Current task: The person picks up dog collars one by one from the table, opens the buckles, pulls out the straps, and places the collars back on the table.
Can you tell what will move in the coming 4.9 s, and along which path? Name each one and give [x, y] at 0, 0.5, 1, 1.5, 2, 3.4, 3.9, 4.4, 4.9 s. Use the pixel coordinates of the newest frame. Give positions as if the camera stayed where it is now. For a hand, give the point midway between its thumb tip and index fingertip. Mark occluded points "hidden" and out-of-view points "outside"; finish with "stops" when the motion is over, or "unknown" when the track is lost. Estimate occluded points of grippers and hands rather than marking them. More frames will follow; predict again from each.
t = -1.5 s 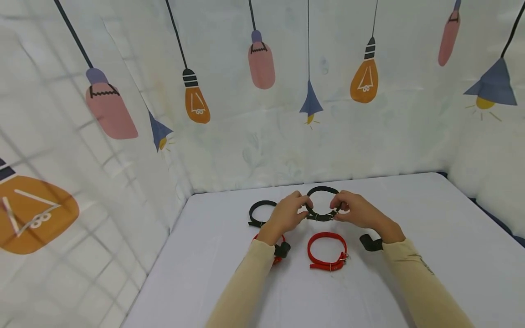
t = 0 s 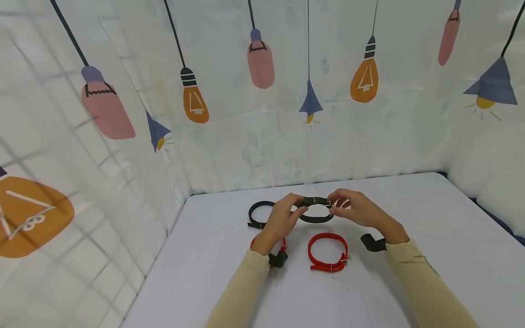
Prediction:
right hand: [322, 209] [318, 206] [319, 204] [320, 202] [321, 202] [325, 195] [328, 191] [329, 188] [328, 187]

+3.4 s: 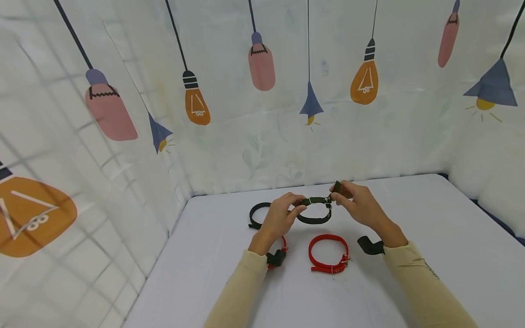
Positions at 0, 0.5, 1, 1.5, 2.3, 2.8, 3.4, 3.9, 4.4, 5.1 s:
left hand: [300, 206] [299, 206] [298, 206] [297, 205] [309, 204] [310, 208] [310, 209] [308, 211] [308, 209] [301, 211]

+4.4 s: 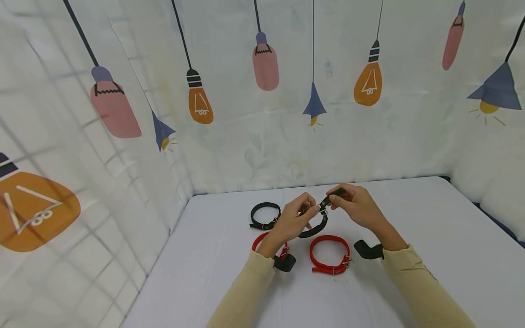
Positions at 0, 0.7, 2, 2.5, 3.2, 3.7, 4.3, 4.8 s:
dark green dog collar: [315, 218] [312, 217] [314, 210] [316, 210] [319, 217] [318, 208] [320, 207] [320, 192]
left hand: [310, 209] [304, 211] [297, 204] [299, 205] [293, 200] [293, 201] [295, 206] [294, 206]
right hand: [322, 199] [318, 202] [319, 207] [321, 206] [337, 201] [337, 202] [339, 203] [334, 209]

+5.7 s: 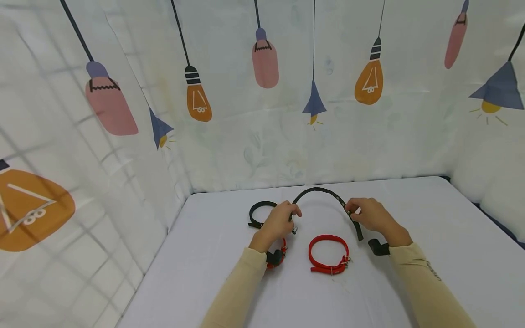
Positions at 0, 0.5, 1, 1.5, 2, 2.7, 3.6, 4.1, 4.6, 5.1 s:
dark green dog collar: [323, 191] [328, 199] [345, 214] stops
red dog collar: [329, 254] [329, 254] [329, 254] [329, 254] [329, 254] [326, 237] [320, 204] [319, 204] [318, 206] [320, 210]
left hand: [289, 221] [293, 227] [295, 225] [305, 228] [309, 261] [306, 245] [303, 208] [300, 204] [299, 203] [302, 207]
right hand: [342, 215] [346, 221] [346, 216] [337, 223] [336, 261] [336, 245] [330, 207] [326, 206] stops

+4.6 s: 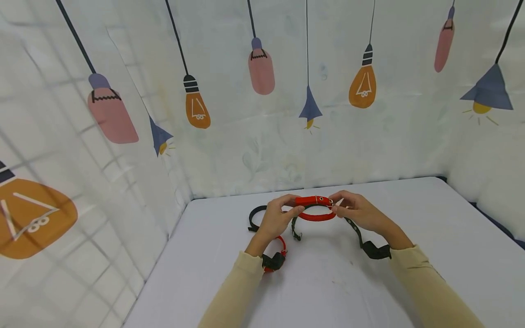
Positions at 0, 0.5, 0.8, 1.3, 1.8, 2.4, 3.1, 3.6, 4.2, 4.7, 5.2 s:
right hand: [323, 208] [321, 207] [322, 207] [323, 202] [326, 198] [324, 202] [328, 195] [323, 200] [326, 199] [328, 197] [327, 194]

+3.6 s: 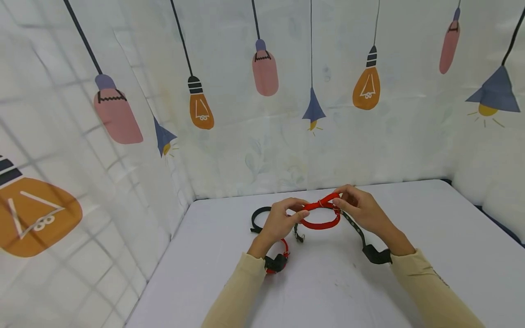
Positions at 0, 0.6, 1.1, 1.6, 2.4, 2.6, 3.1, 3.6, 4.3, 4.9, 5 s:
left hand: [303, 210] [303, 211] [302, 210] [304, 207] [307, 212] [308, 213] [307, 213] [306, 217] stops

